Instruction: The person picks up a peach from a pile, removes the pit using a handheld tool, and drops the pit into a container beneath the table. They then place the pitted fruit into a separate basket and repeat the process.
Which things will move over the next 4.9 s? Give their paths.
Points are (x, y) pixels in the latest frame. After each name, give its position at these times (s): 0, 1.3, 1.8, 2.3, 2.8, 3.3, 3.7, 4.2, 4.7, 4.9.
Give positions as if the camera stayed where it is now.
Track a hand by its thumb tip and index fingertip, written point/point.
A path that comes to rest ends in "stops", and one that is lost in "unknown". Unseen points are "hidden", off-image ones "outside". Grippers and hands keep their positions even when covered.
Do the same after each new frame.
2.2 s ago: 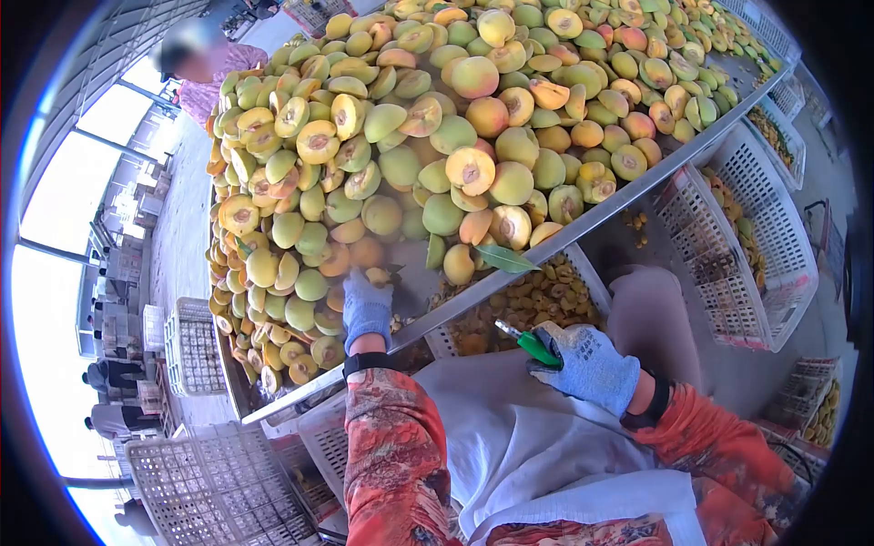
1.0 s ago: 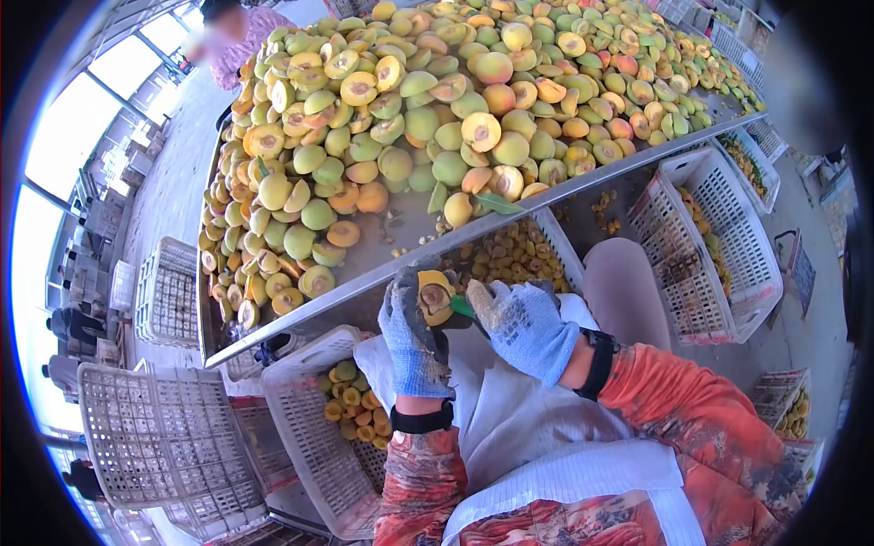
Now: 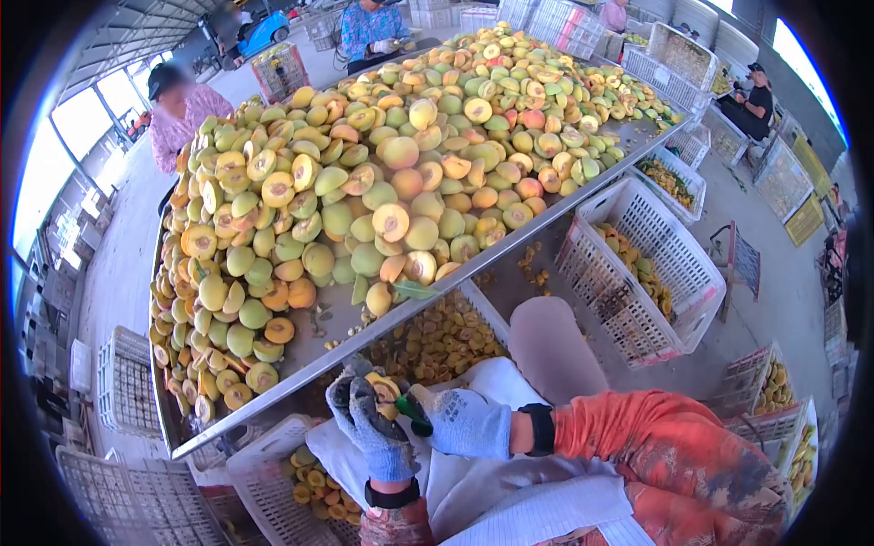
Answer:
green-handled pitting tool: (408, 407) (404, 414) (411, 383) (401, 367) (424, 346) (435, 345) (434, 365) (375, 401) (375, 423) (378, 435)
yellow peach half: (382, 394) (376, 392) (389, 360) (357, 358) hidden hidden hidden hidden hidden hidden
orange peach half: (279, 330) (279, 330) (279, 330) (279, 330) (279, 330) (285, 328) (294, 337) (347, 396) (342, 418) (347, 421)
left hand: (377, 392)/(363, 375) (361, 369)/(371, 356) (377, 334)/(390, 334) (327, 339)/(348, 327) (261, 366)/(250, 357) (288, 338)/(273, 313) (301, 339)/(288, 319) (315, 381)/(334, 361) (310, 403)/(321, 384) (319, 406)/(319, 387)
right hand: (422, 420)/(421, 406) (410, 447)/(399, 438) (416, 411)/(399, 413) (409, 398)/(391, 401) (428, 360)/(434, 341) (442, 359)/(445, 341) (441, 384)/(441, 358) (387, 422)/(387, 389) (386, 442)/(380, 408) (376, 456)/(374, 431)

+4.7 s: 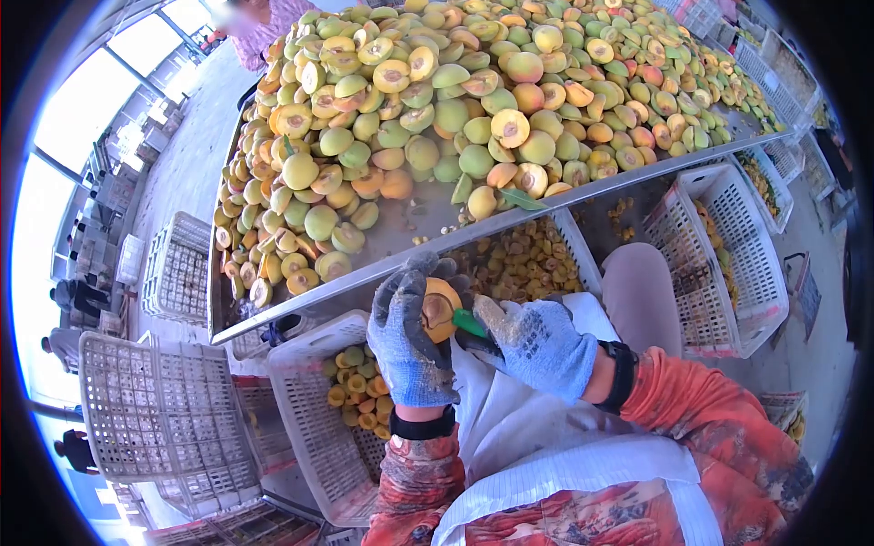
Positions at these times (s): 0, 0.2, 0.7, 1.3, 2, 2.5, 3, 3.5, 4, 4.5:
green-handled pitting tool: (468, 324) (473, 336) (486, 319) (495, 300) (544, 260) (488, 274) (483, 325) (487, 333) (481, 313) (494, 322)
orange peach half: (438, 308) (447, 312) (469, 287) (466, 268) hidden hidden hidden hidden hidden hidden
yellow-green peach half: (365, 214) (365, 214) (365, 214) (365, 214) (369, 204) (461, 269) (455, 312) (464, 319) (459, 292) (479, 294)
left hand: (411, 283)/(425, 265) (422, 287)/(424, 267) (448, 252)/(455, 244) (448, 249)/(462, 243) (381, 219)/(362, 205) (469, 273)/(454, 235) (433, 284)/(451, 273) (446, 286)/(461, 279) (439, 262)/(447, 256) (462, 264)/(466, 258)
right hand: (476, 346)/(478, 307) (465, 359)/(469, 331) (482, 344)/(492, 310) (502, 328)/(474, 325) (552, 281)/(556, 262) (484, 297)/(497, 285) (496, 339)/(497, 311) (509, 345)/(499, 317) (493, 338)/(496, 304) (513, 353)/(507, 344)

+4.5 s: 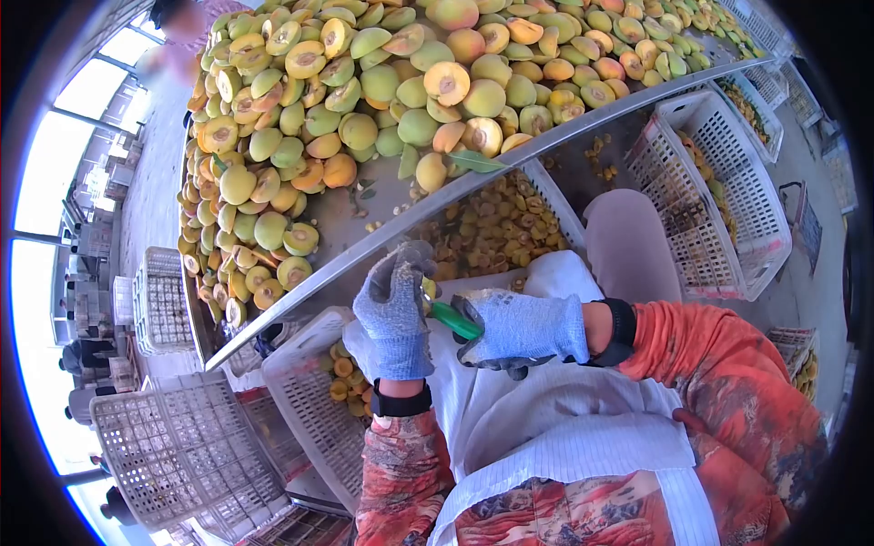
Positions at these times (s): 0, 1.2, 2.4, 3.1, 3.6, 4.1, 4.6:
green-handled pitting tool: (452, 319) (520, 199) (465, 330) (475, 323) (516, 232) (539, 237) (421, 287)
yellow-green peach half: (427, 292) (423, 172) (434, 305) (443, 284) (336, 341) hidden hidden
golden peach half: (432, 172) (432, 172) (432, 172) (432, 172) (432, 172) (413, 167) (380, 278)
left hand: (403, 261)/(409, 250) (418, 192)/(410, 156) (421, 286)/(421, 276) (428, 248)/(440, 241) (311, 302)/(310, 292) (417, 166)/(402, 150) (335, 260)/(370, 238)
right hand: (478, 354)/(473, 340) (509, 224)/(513, 220) (475, 355)/(467, 320) (483, 364)/(457, 355) (517, 258)/(525, 229) (544, 257)/(548, 234) (458, 298)/(439, 262)

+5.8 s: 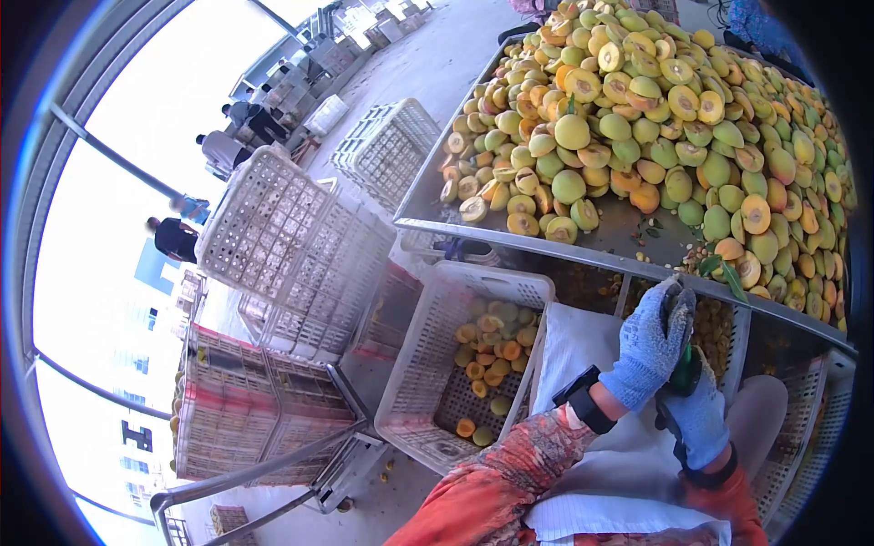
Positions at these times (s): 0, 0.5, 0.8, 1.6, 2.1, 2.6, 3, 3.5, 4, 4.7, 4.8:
green-handled pitting tool: (687, 366) (711, 358) (712, 339) (670, 348) (657, 354) (653, 365) (658, 368) (679, 380) (698, 371) (703, 361) (701, 368)
golden peach half: (695, 317) (706, 322) (677, 351) (655, 316) (660, 327) (656, 318) hidden hidden hidden hidden (702, 334)
left hand: (679, 304)/(669, 280) (696, 317)/(701, 293) (680, 312)/(685, 308) (652, 290)/(667, 288) (659, 305)/(665, 287) (651, 313)/(653, 288) (645, 312)/(647, 291) (668, 328)/(669, 302) (696, 329)/(699, 293) (703, 318)/(705, 297) (706, 316)/(708, 296)
right hand: (655, 387)/(676, 356) (701, 370)/(695, 339) (693, 351)/(700, 330) (666, 366)/(684, 346) (659, 371)/(669, 346) (640, 390)/(643, 375) (640, 393)/(644, 369) (663, 409)/(657, 381) (689, 397)/(680, 374) (696, 378)/(705, 356) (691, 387)/(697, 370)

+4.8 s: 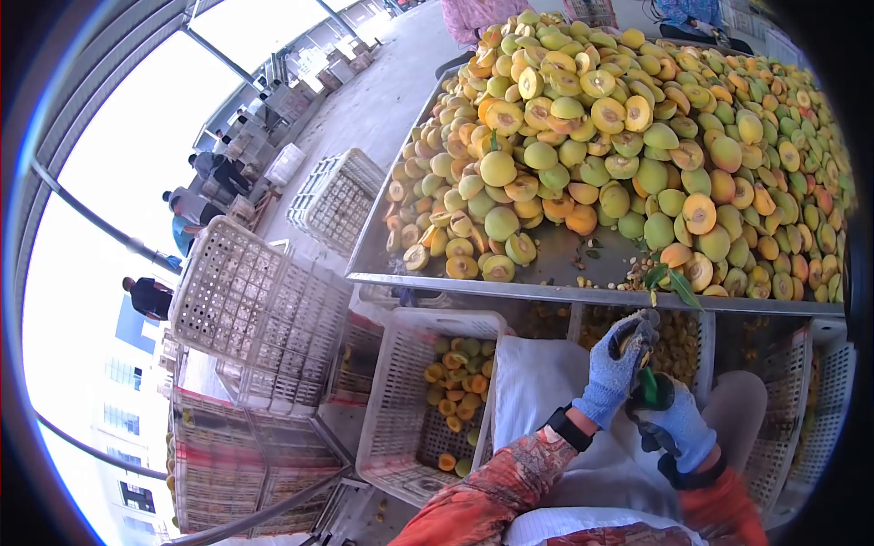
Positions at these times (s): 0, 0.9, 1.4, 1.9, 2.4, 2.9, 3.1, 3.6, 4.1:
green-handled pitting tool: (649, 386) (687, 352) (667, 361) (664, 356) (641, 327) (622, 401) (637, 393) (639, 376) (648, 377)
golden peach half: (643, 355) (606, 315) hidden hidden hidden hidden hidden hidden hidden
green-skinned peach half: (520, 248) (520, 248) (520, 248) (551, 247) hidden hidden hidden (611, 375) (591, 324)
green peach leaf: hidden hidden hidden hidden (642, 285) (671, 348) (661, 354) (628, 327) hidden
left hand: (645, 336)/(647, 315) (594, 283)/(617, 280) (491, 279)/(480, 273) (557, 260)/(550, 228) (621, 322)/(620, 288) (642, 406)/(649, 387) (645, 406)/(651, 390) (629, 396)/(631, 341) (611, 335)/(606, 296)
right hand: (639, 407)/(646, 389) (685, 369)/(701, 344) (662, 381)/(679, 353) (662, 373)/(672, 354) (645, 343)/(652, 309) (639, 402)/(629, 378) (646, 401)/(646, 375) (639, 393)/(641, 351) (652, 395)/(659, 378)

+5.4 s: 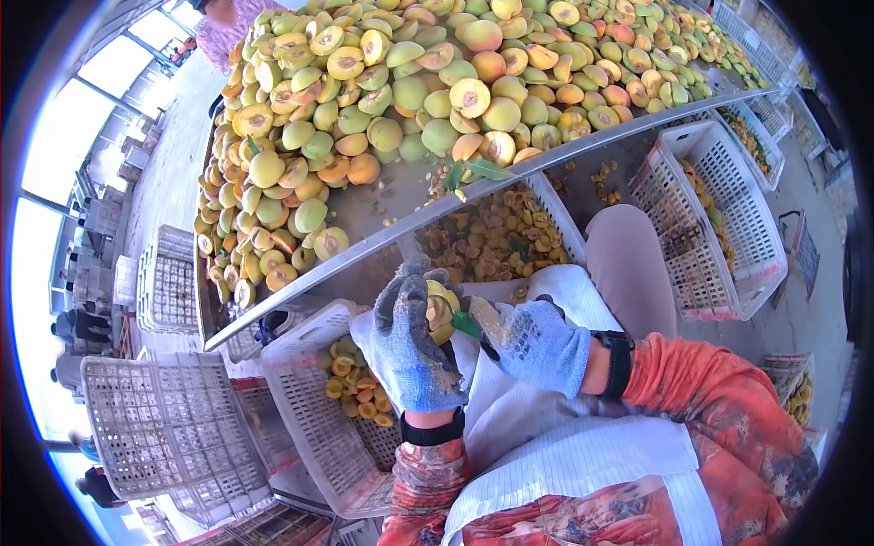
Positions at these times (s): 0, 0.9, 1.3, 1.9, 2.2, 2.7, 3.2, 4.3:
green-handled pitting tool: (466, 324) (474, 302) (472, 314) (467, 328) (457, 307) (467, 307) (460, 323) (442, 307)
green-skinned peach half: (440, 310) (422, 302) (436, 295) (428, 286) (423, 280) (439, 284) (425, 288) (407, 269)
left hand: (411, 287)/(419, 267) (426, 285)/(410, 273) (418, 268)/(418, 260) (410, 278)/(390, 267) (398, 259)/(405, 242) (435, 284)/(415, 252) (402, 282)/(397, 267) (396, 254)/(397, 232)
right hand: (489, 345)/(476, 311) (479, 324)/(480, 298) (471, 344)/(473, 314) (463, 364)/(452, 322) (468, 338)/(466, 302) (496, 329)/(485, 303) (460, 360)/(457, 319) (445, 354)/(437, 307)

